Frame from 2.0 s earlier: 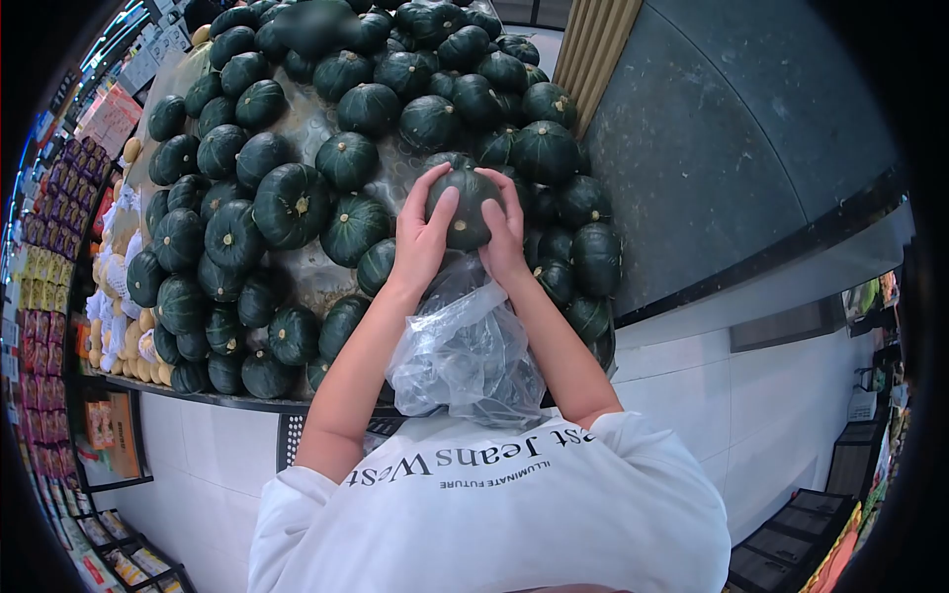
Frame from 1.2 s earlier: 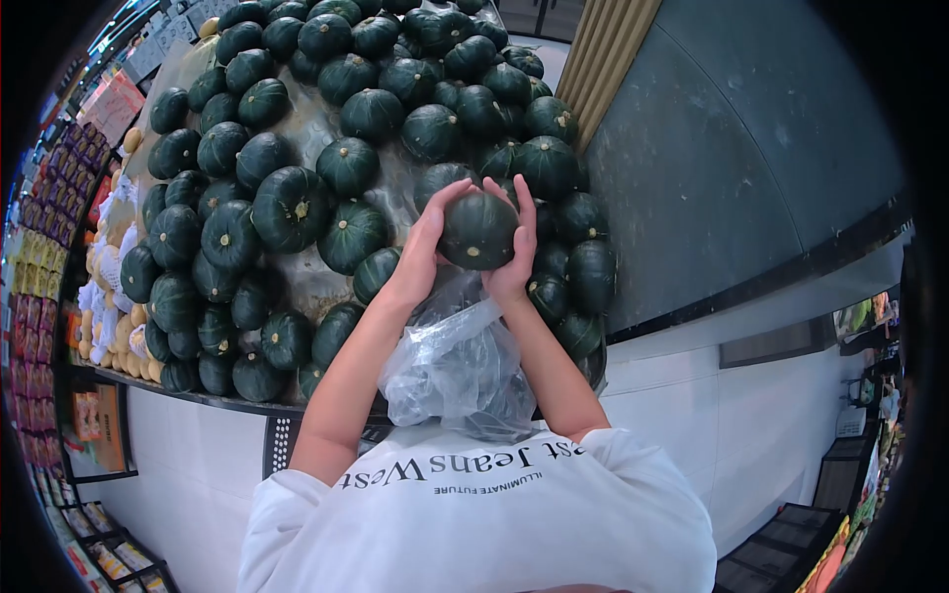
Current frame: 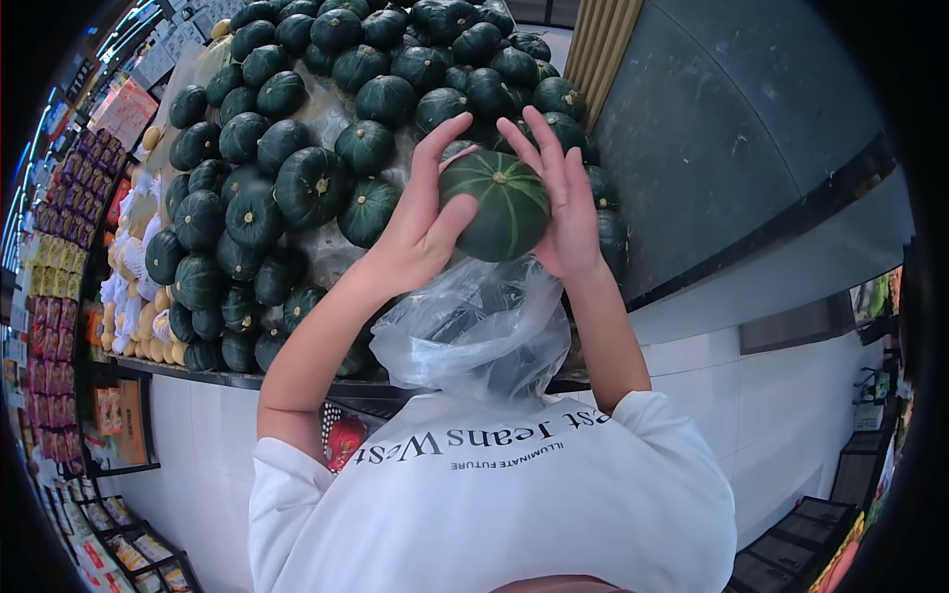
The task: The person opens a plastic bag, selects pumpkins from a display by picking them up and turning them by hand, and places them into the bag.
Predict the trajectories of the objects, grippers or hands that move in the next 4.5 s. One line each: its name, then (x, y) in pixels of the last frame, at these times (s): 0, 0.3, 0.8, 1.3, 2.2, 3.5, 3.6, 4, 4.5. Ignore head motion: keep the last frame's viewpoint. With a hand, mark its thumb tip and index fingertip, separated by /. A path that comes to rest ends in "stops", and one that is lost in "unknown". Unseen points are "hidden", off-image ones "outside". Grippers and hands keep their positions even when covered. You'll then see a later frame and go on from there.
small striped green pumpkin: (494, 206) (485, 263) (493, 314) (486, 334) (482, 338) (492, 337) (487, 332) (491, 333) (495, 335)
clear plastic bag: (472, 329) (472, 329) (472, 329) (472, 329) (499, 346) (489, 324) (486, 326) (507, 338) (499, 330)
left hand: (474, 194)/(458, 114) (477, 282)/(443, 166) (484, 318)/(450, 246) (481, 350)/(451, 290) (436, 348)/(429, 323) (364, 241)/(382, 256) (390, 254)/(399, 258) (480, 330)/(484, 281) (340, 229)/(391, 188)
right hand: (580, 141)/(525, 112) (570, 170)/(502, 146) (527, 231)/(493, 207) (519, 264)/(490, 232) (547, 298)/(545, 299) (593, 261)/(579, 274) (561, 294)/(555, 301) (511, 344)/(498, 300) (576, 299)/(564, 226)

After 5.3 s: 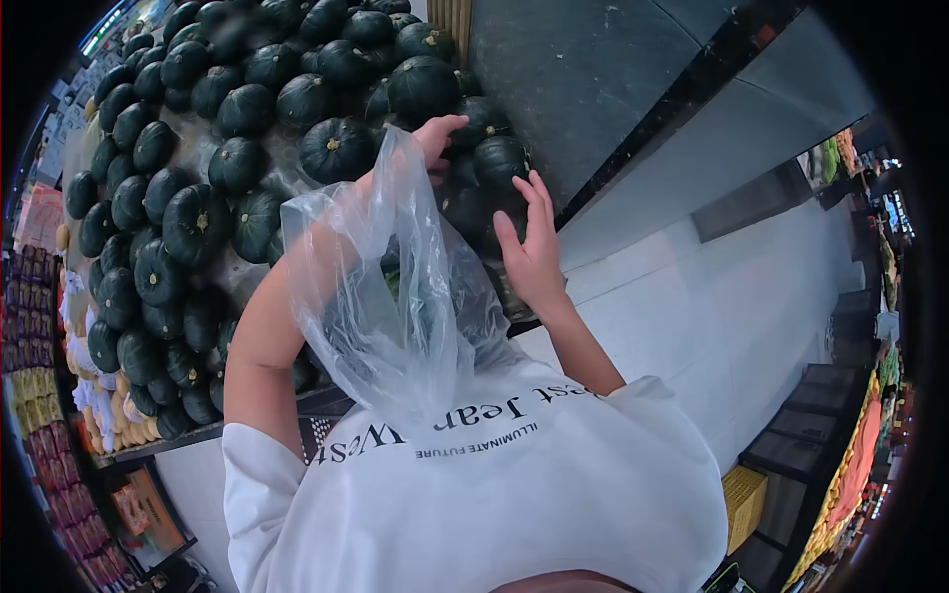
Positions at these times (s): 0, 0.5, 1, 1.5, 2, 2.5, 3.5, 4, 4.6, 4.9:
clear plastic bag: (397, 289) (416, 272) (395, 284) (344, 311) (344, 308) (350, 326) (365, 297) (353, 300) (352, 291) (336, 307)
large dark green pumpkin: (509, 212) (505, 180) (481, 146) (348, 164) (325, 176) (345, 170) (428, 172) (345, 146) (267, 169) (248, 185)
left hand: (462, 117)/(447, 129) (505, 125)/(494, 138) (466, 138)/(464, 114) (372, 181)/(316, 127) (354, 185)/(299, 147) (328, 179)/(317, 145) (393, 198)/(390, 156) (377, 200)/(293, 139) (317, 178)/(231, 184) (213, 230)/(232, 175)
right hand: (498, 216)/(520, 178) (511, 195)/(540, 165) (498, 194)/(524, 148) (403, 212)/(399, 134) (342, 187)/(326, 109) (335, 248)/(312, 218) (419, 187)/(455, 125) (334, 185)/(357, 100) (268, 195)/(254, 136) (258, 196)/(235, 159)

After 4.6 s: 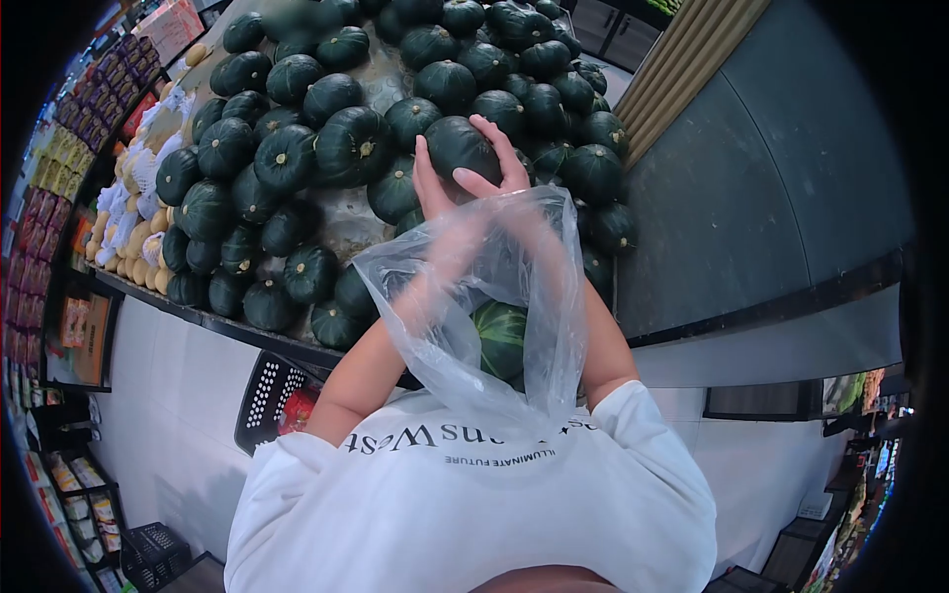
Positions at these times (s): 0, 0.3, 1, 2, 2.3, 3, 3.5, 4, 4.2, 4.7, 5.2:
small striped green pumpkin: (501, 338) (501, 338) (501, 338) (501, 338) (501, 338) (494, 350) (497, 386) (499, 421) (506, 463) (465, 555) (459, 562)
clear plastic bag: (482, 304) (473, 310) (470, 319) (504, 331) (492, 313) (478, 336) (485, 410) (546, 469) (563, 504) (520, 546) (464, 546)
large dark green pumpkin: (460, 154) (436, 153) (448, 167) stops
left hand: (503, 195)/(423, 141) (400, 169)/(436, 137) (479, 201)/(405, 144) (546, 219)/(555, 187) (446, 175)/(501, 166) (497, 383)/(500, 293) (482, 426)/(497, 400) (553, 508)/(552, 499) (574, 536)/(570, 526) (534, 552)/(525, 538) (418, 554)/(411, 534)
right hand: (455, 177)/(472, 121) (441, 170)/(440, 124) (501, 164)/(526, 126) (610, 239)/(626, 170) (539, 244)/(566, 199) (476, 382)/(506, 301) (482, 396)/(491, 366) (528, 451)/(531, 433) (539, 482)/(549, 464) (512, 546)/(494, 525) (460, 545)/(435, 533)

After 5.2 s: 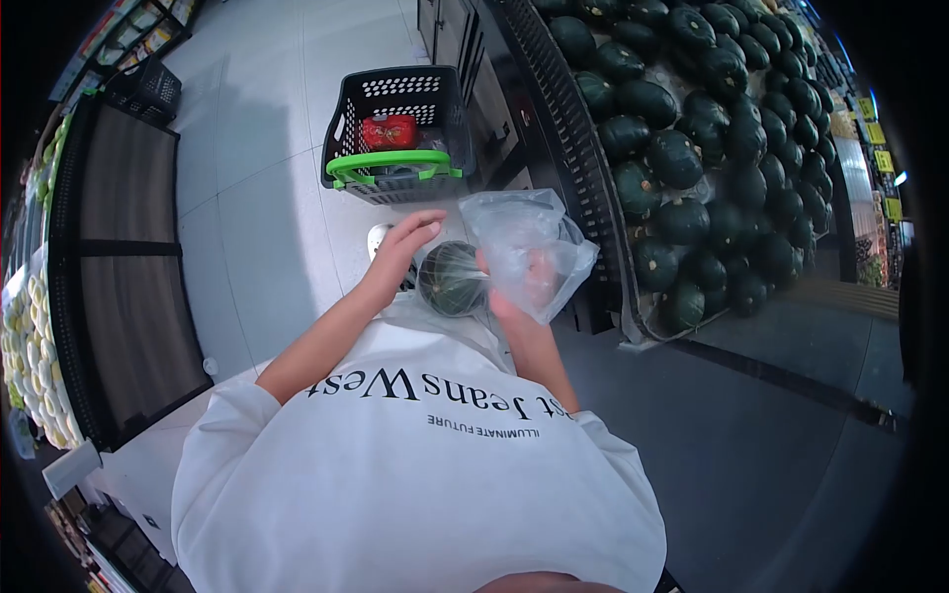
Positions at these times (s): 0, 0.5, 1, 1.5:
small striped green pumpkin: (451, 279) (368, 222) (306, 98) (311, 85)
clear plastic bag: (507, 258) (434, 221) (358, 82) (347, 75)
left hand: (435, 228)/(445, 217) (403, 195)/(427, 204) (313, 102)/(328, 92) (323, 100)/(310, 97)
right hand: (521, 245)/(505, 219) (466, 169)/(443, 158) (396, 35)/(386, 38) (384, 28)/(377, 37)

